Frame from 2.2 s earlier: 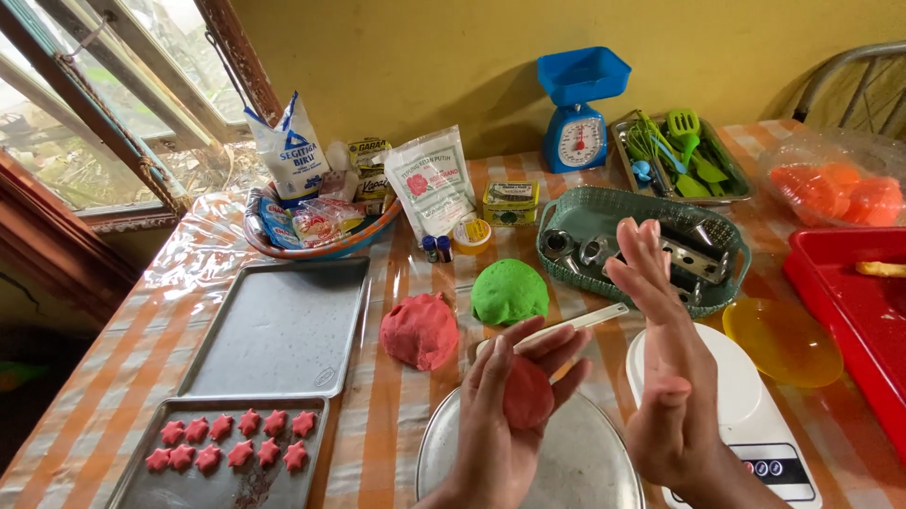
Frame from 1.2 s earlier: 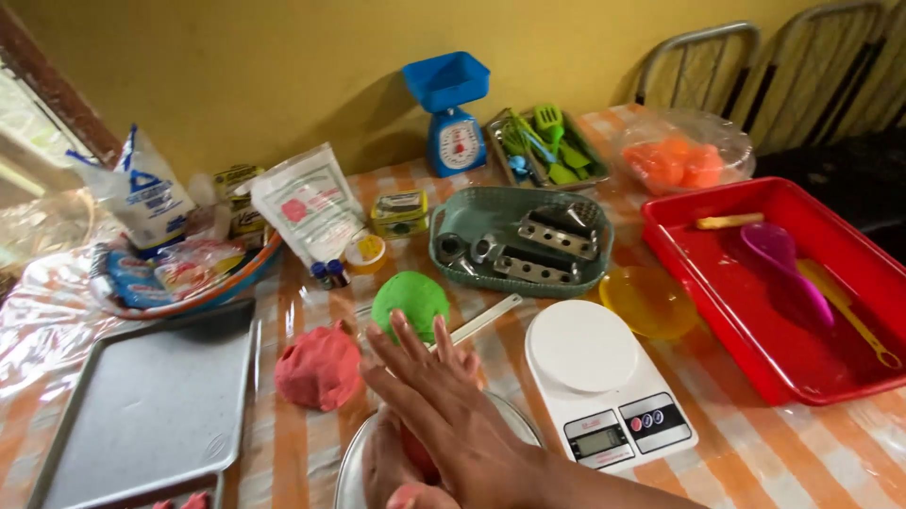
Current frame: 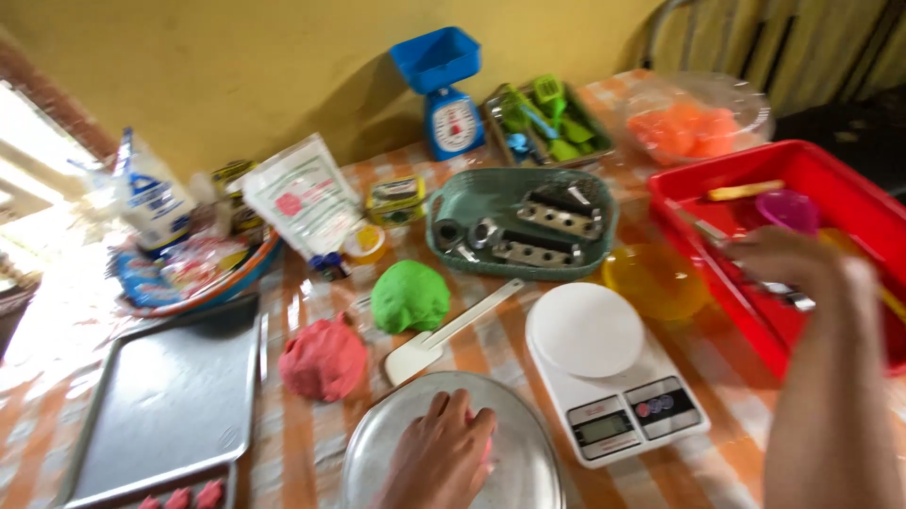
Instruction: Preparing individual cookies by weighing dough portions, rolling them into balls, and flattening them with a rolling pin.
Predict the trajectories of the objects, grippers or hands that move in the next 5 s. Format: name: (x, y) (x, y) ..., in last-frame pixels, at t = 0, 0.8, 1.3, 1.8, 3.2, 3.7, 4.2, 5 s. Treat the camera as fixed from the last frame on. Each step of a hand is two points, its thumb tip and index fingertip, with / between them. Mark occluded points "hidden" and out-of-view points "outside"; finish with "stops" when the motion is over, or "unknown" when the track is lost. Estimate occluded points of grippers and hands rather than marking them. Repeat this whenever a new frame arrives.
small pink dough portion: (487, 450) (423, 483) (433, 460) (417, 461) stops
steel rolling pin: (745, 263) (570, 260) (441, 356) (446, 436) (423, 449) stops
left hand: (485, 469)/(478, 438) (440, 508)/(422, 479) (442, 472)/(438, 445) (395, 488)/(370, 439) (373, 480)/(358, 480) (373, 483)/(358, 481) stops
right hand: (718, 242)/(742, 275) (622, 287)/(619, 279) (465, 375)/(483, 373) (446, 458)/(419, 437) (466, 449)/(445, 421) (466, 435)/(457, 411) (476, 445)/(460, 429) (480, 448)/(461, 431)

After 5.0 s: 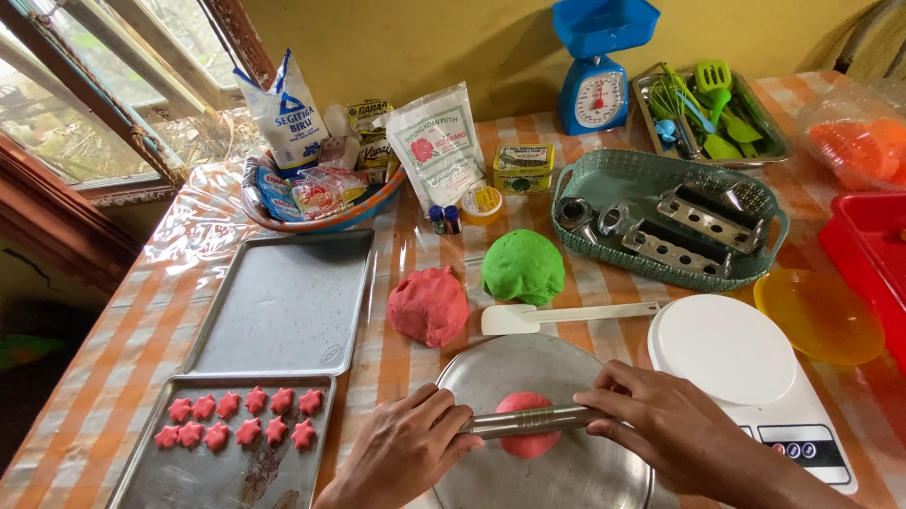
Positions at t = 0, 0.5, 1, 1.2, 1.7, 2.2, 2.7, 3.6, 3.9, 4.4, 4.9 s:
steel rolling pin: (528, 420) (527, 414) (529, 422) (528, 421) (530, 422) (530, 428) (532, 440) (530, 420) (532, 423) (528, 408) (531, 408)
left hand: (482, 440)/(460, 429) (475, 429)/(472, 406) (478, 440)/(474, 416) (478, 441)/(474, 415) (479, 441)/(474, 414) (480, 459)/(468, 429) (490, 481)/(462, 444) (477, 444)/(464, 431) (474, 457)/(471, 427) (473, 432)/(471, 409) (474, 436)/(468, 414)
right hand: (591, 433)/(572, 410) (588, 420)/(563, 387) (587, 430)/(560, 400) (587, 430)/(563, 400) (585, 429)/(562, 397) (587, 441)/(586, 425) (595, 453)/(599, 436) (585, 427)/(570, 405) (592, 439)/(585, 419) (585, 416)/(572, 394) (585, 419)/(582, 403)

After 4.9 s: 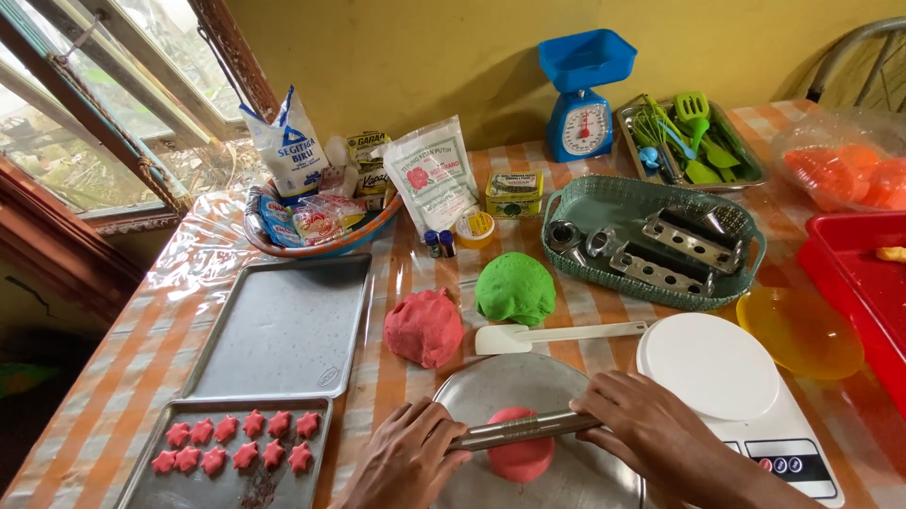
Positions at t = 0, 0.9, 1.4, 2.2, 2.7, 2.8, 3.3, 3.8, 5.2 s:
steel rolling pin: (524, 428) (517, 417) (518, 415) (525, 457) (528, 473) (527, 472) (526, 465) (525, 468) (518, 445)
left hand: (469, 458)/(463, 435) (464, 444)/(455, 421) (460, 438)/(458, 404) (466, 492)/(459, 460) outside/(452, 490) (471, 508)/(459, 483) (468, 495)/(462, 474) (469, 504)/(447, 478) (470, 474)/(465, 435)
right hand: (577, 439)/(574, 422) (582, 428)/(561, 395) (585, 417)/(557, 385) (612, 457)/(592, 445) (610, 473)/(606, 462) (607, 468)/(605, 462) (594, 478)/(559, 438) (590, 477)/(574, 452) (584, 460)/(555, 422)

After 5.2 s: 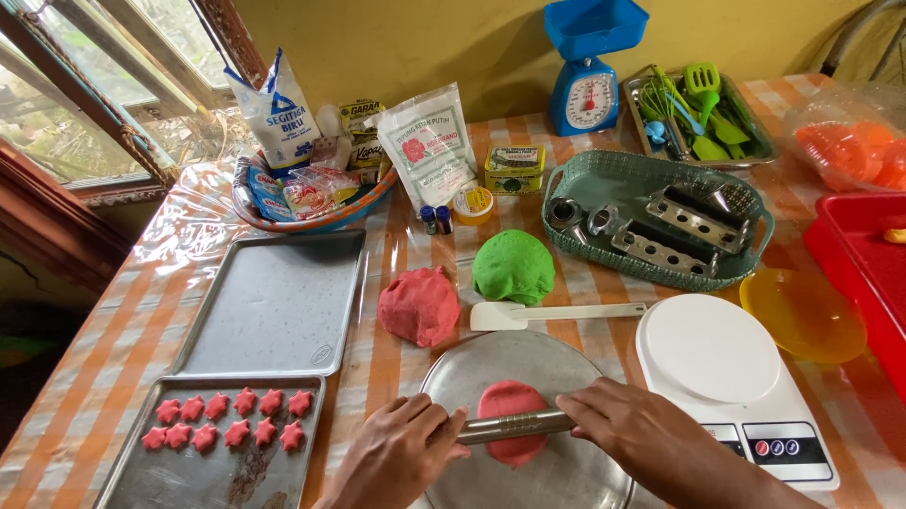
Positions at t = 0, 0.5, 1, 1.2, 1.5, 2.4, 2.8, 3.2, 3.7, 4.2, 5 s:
steel rolling pin: (515, 426) (514, 421) (513, 419) (513, 413) (510, 405) (508, 396) (506, 383) (506, 379) (508, 380) (509, 402) (516, 424)
left hand: (466, 454)/(462, 415) (465, 443)/(468, 399) (466, 438)/(460, 419) (466, 440)/(464, 415) (465, 430)/(464, 395) (457, 420)/(460, 397) (453, 401)/(457, 371) (448, 399)/(453, 374) (450, 409)/(452, 380) (450, 436)/(452, 409) (473, 457)/(465, 428)
right hand: (582, 441)/(553, 402) (573, 429)/(549, 398) (570, 432)/(556, 412) (564, 422)/(552, 398) (571, 420)/(546, 375) (575, 403)/(553, 375) (588, 391)/(546, 352) (595, 387)/(553, 352) (613, 380)/(559, 355) (572, 411)/(553, 377) (577, 436)/(560, 406)

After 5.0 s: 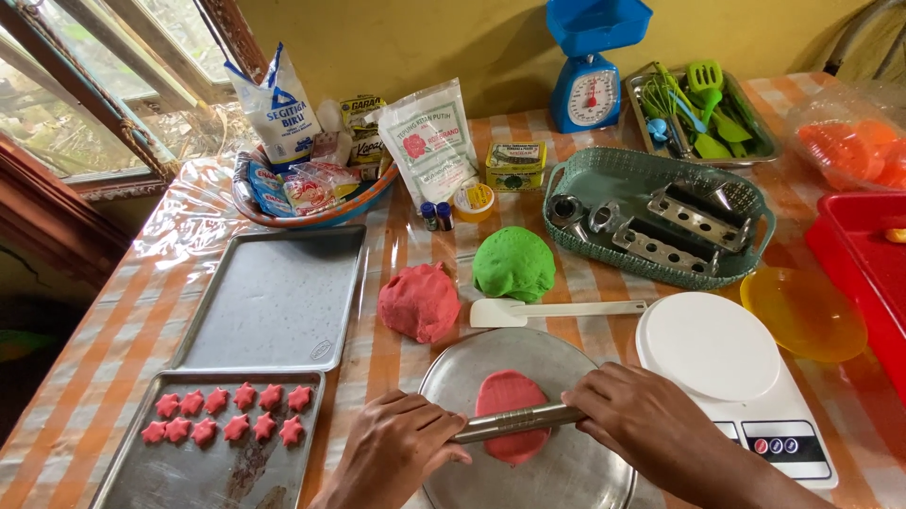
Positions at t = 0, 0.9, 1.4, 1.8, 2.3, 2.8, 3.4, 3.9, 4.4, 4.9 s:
steel rolling pin: (515, 421) (517, 439) (520, 462) (522, 468) (520, 450) (518, 441) (517, 434) (518, 428) (517, 421) (513, 412)
left hand: (472, 454)/(464, 425) (486, 458)/(473, 435) (494, 498)/(471, 460) (496, 494)/(474, 470) (488, 477)/(475, 441) (479, 462)/(462, 445) (476, 460)/(463, 436) (477, 459)/(464, 434) (478, 454)/(467, 417) (469, 437)/(466, 412)
right hand: (576, 434)/(559, 404) (558, 453)/(544, 415) (575, 475)/(572, 449) (573, 478)/(573, 458) (566, 465)/(559, 436) (569, 451)/(568, 437) (564, 444)/(560, 428) (574, 442)/(571, 423) (568, 434)/(558, 400) (569, 420)/(557, 394)

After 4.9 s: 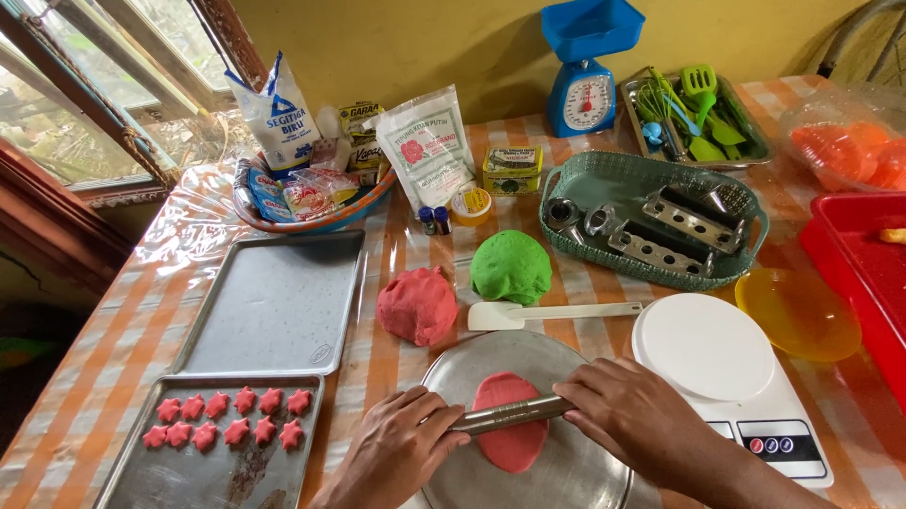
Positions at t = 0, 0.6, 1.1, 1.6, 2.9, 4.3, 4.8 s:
steel rolling pin: (511, 413) (509, 404) (508, 400) (506, 396) (502, 379) (503, 402) (507, 414)
left hand: (467, 438)/(465, 413) (464, 427)/(459, 403) (458, 422)/(459, 400) (448, 420)/(451, 402) (441, 405)/(448, 371) (447, 424)/(449, 409) (454, 441)/(453, 422)
right hand: (566, 421)/(555, 396) (565, 416)/(550, 382) (568, 408)/(557, 387) (575, 403)/(556, 382) (590, 387)/(555, 362) (564, 401)/(545, 385) (570, 421)/(555, 409)

